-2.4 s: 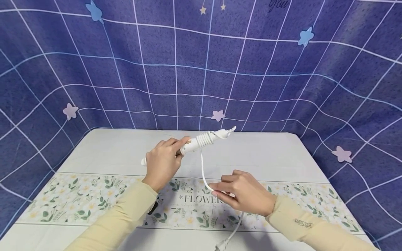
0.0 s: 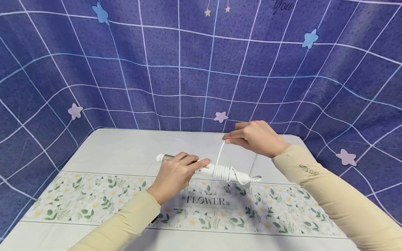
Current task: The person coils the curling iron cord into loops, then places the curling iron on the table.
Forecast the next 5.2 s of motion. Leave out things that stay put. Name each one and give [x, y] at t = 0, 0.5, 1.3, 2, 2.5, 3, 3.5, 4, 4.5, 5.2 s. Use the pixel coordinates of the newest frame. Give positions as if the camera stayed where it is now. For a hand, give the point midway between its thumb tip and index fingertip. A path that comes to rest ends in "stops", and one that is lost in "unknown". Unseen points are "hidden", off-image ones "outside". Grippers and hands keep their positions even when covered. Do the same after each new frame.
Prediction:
white curling iron with cord: [207, 169] [207, 165] [203, 157] [200, 149] [199, 148] [197, 148] [196, 152] [197, 158] [199, 164] [202, 167]
left hand: [197, 164] [196, 161] [196, 156] [194, 149] [193, 147] [190, 148] [189, 151] [191, 155] [192, 162] [195, 164]
right hand: [222, 141] [220, 144] [222, 156] [222, 157] [220, 171] [216, 180] [218, 183] [218, 177] [218, 169] [217, 152]

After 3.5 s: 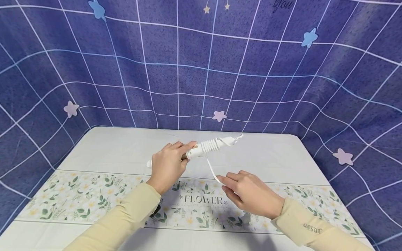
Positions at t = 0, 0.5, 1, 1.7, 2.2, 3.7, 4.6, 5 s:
white curling iron with cord: [194, 151] [195, 158] [197, 163] [200, 167] [202, 167] [207, 160] [201, 151] [196, 149]
left hand: [187, 151] [190, 155] [190, 162] [193, 164] [195, 162] [197, 157] [192, 150] [188, 149]
right hand: [216, 183] [217, 176] [216, 168] [215, 152] [218, 142] [225, 147] [223, 165] [220, 174]

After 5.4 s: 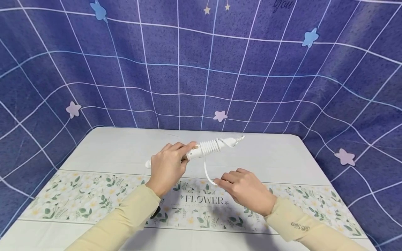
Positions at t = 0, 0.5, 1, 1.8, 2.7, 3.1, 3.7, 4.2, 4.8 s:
white curling iron with cord: [194, 152] [194, 156] [198, 160] [201, 166] [203, 167] [204, 165] [204, 163] [202, 158] [199, 159]
left hand: [187, 150] [189, 154] [191, 157] [193, 163] [193, 163] [193, 161] stops
right hand: [215, 182] [215, 178] [219, 168] [214, 153] [213, 155] [213, 158] [220, 157] [222, 158] [218, 162]

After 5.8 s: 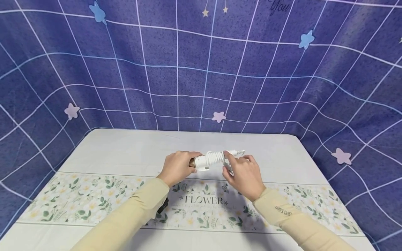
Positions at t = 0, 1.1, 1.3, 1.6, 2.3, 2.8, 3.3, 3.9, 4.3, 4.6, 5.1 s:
right hand: [221, 159] [220, 159] [219, 159] [219, 159] [218, 160] [219, 155] [220, 156] [218, 161] [212, 158] stops

